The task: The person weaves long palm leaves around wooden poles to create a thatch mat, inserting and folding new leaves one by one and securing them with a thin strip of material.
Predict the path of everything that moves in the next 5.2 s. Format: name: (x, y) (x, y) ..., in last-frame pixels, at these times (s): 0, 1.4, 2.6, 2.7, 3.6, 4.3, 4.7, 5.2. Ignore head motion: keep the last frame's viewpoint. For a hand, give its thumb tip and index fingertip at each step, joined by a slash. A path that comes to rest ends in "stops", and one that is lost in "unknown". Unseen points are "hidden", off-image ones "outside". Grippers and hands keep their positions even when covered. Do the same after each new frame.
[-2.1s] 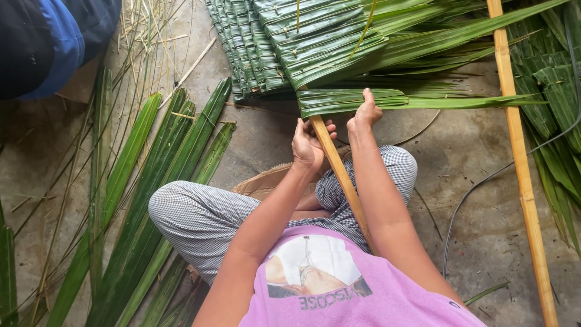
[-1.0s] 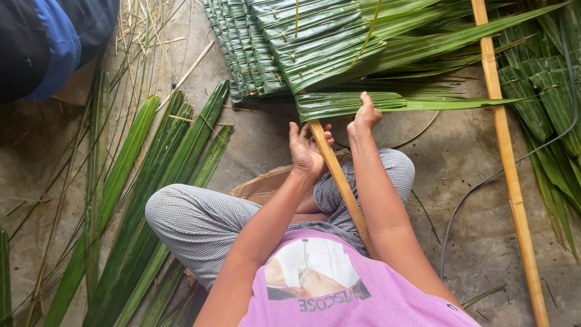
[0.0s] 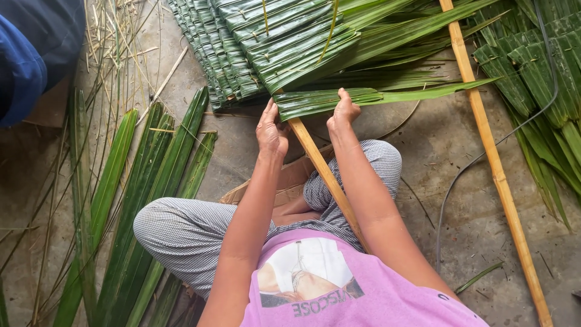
palm thatch panel on wooden pole: (289, 50) (288, 49) (291, 49) (289, 48) (287, 42) (294, 34) (297, 37) (292, 40)
folded green palm leaf: (352, 97) (351, 84) (347, 69) (346, 69) (340, 76) (346, 74) stops
thin yellow-green binding strip: (331, 30) (331, 30) (331, 30) (331, 30) (331, 30) (313, 6) outside (308, 38)
left hand: (275, 105)/(272, 98) (277, 114)/(301, 119) (270, 90)/(274, 100) (270, 90)/(274, 99) (276, 91)/(275, 100) (267, 28)/(266, 28) (256, 7)/(261, 10) (277, 74)/(277, 72)
right hand: (340, 88)/(345, 97) (339, 75)/(340, 84) (334, 60)/(338, 68) (332, 60)/(335, 71) (293, 82)/(298, 92) (292, 78)/(294, 87) stops

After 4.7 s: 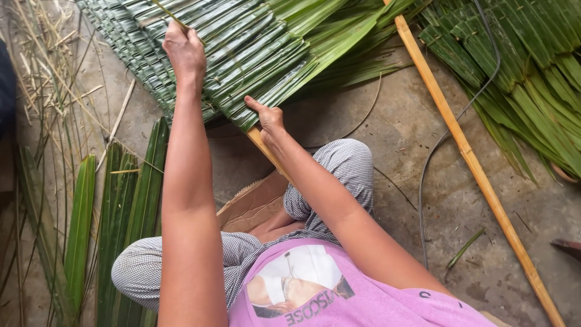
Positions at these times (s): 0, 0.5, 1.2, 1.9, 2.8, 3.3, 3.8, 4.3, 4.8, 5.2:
thin yellow-green binding strip: (168, 12) (246, 61) (322, 93) (339, 78) (276, 77) (280, 72) (278, 61) (276, 65) (266, 65) (236, 55)
left hand: (191, 34)/(197, 36) (227, 98)/(227, 96) (231, 103)/(231, 103) (216, 108)/(217, 103) (210, 141)/(213, 130) (248, 135)/(247, 129) (250, 129)/(248, 131) (248, 127)/(249, 132) (244, 116)/(241, 115) (216, 88)/(219, 87)

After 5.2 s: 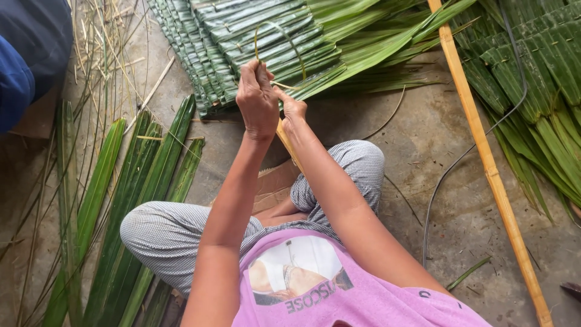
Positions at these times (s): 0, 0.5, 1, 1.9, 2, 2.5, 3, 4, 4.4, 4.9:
palm thatch panel on wooden pole: (272, 50) (278, 51) (281, 53) (278, 56) (277, 58) (278, 59) (276, 60) (276, 63) (283, 66) (290, 68)
folded green palm leaf: (327, 78) (331, 78) (333, 81) (331, 81) (331, 80) (334, 75) (333, 79) (332, 81) (333, 82) (342, 86)
thin yellow-green binding strip: (286, 36) (272, 29) (280, 38) (275, 41) (273, 43) (316, 50) (314, 57) (312, 72) (333, 72) (333, 72)
left hand: (262, 64)/(265, 64) outside (270, 53)/(268, 53) (252, 73)/(257, 67) (263, 100)/(266, 89) (332, 103)/(336, 101) (302, 114)/(309, 110) (305, 146)/(297, 120) (227, 156)/(226, 147) (157, 188)/(152, 186)
right hand: (273, 86)/(283, 95) (274, 89)/(281, 91) (276, 89)/(285, 100) (276, 89)/(282, 95) (277, 88)/(286, 98) (271, 86)/(281, 97) (270, 88)/(283, 99) (284, 90)/(288, 102) (301, 74)/(304, 91) (326, 105)/(321, 112)

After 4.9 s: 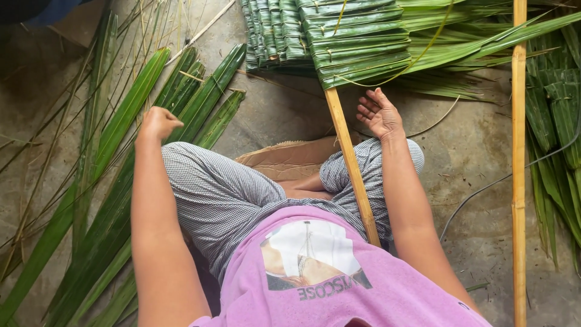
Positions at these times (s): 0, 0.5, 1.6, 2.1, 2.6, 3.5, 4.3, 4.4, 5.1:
thin pale leaf rib: (220, 87) (220, 87) (187, 63) (98, 77) hidden hidden hidden hidden hidden
pair of long green palm leaves: (189, 120) (189, 120) (189, 120) (189, 120) (189, 120) (161, 129) (177, 140) (180, 140) (169, 127)
left hand: (185, 125)/(181, 122) (200, 138)/(181, 125) (213, 101)/(226, 94) (81, 90)/(87, 91) (163, 103)/(160, 102) (166, 123)/(158, 114) (198, 130)/(192, 127) (201, 133)/(195, 128) (183, 115)/(176, 109)

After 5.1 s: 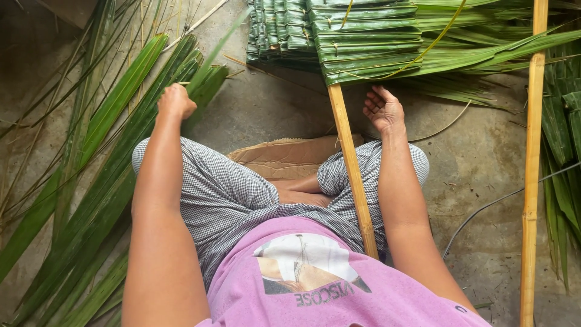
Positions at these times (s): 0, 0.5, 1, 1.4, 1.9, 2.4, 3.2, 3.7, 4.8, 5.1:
pair of long green palm leaves: (168, 114) (19, 99) (338, 117) (323, 118) (293, 97) (302, 111) (300, 107) (308, 95) (316, 105) (315, 106)
left hand: (183, 104)/(177, 97) (63, 8)/outside (330, 102)/(329, 106) (364, 127)/(359, 96) (333, 77)/(319, 72) (349, 93)/(345, 86) (306, 90)/(300, 97) (331, 72)/(335, 66) (347, 86)/(352, 78) (346, 88)/(351, 81)
right hand: (375, 84)/(373, 88) (377, 85)/(373, 87) (376, 83)/(372, 87) (382, 88)/(381, 93) (388, 112)/(372, 95) (402, 110)/(388, 90) (374, 115)/(368, 117) (382, 96)/(365, 91) (385, 87)/(375, 91) (382, 89)/(375, 93)

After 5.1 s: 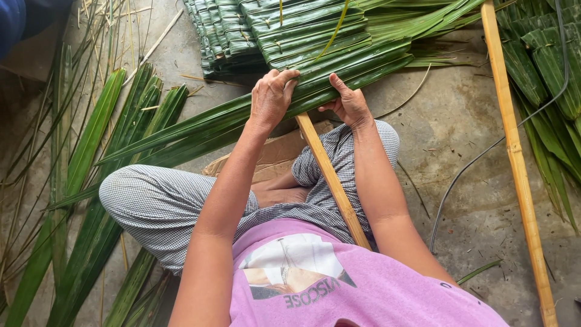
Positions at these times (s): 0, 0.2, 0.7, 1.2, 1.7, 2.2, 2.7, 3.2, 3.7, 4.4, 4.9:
pair of long green palm leaves: (268, 107) (268, 107) (262, 117) (256, 111) (259, 112) (272, 113) (281, 102) (304, 90) (364, 58) (361, 81) (358, 80)
left hand: (295, 83)/(298, 75) (295, 84)/(298, 76) (305, 115)/(292, 93) (293, 105)/(281, 90) (274, 100)/(270, 101) (300, 87)/(282, 101) (294, 85)/(292, 91) (291, 83)/(290, 88) (292, 81)/(292, 86) (293, 82)/(293, 84) (278, 85)/(291, 91)
right hand: (333, 76)/(328, 81) (331, 77)/(329, 82) (329, 81)/(329, 85) (320, 79)/(322, 83) (320, 80)/(322, 84) (319, 83)/(321, 87) (316, 84)/(318, 90) (334, 69)/(326, 87) (362, 59)/(369, 57) (353, 77)/(356, 82) (348, 75)/(352, 84)

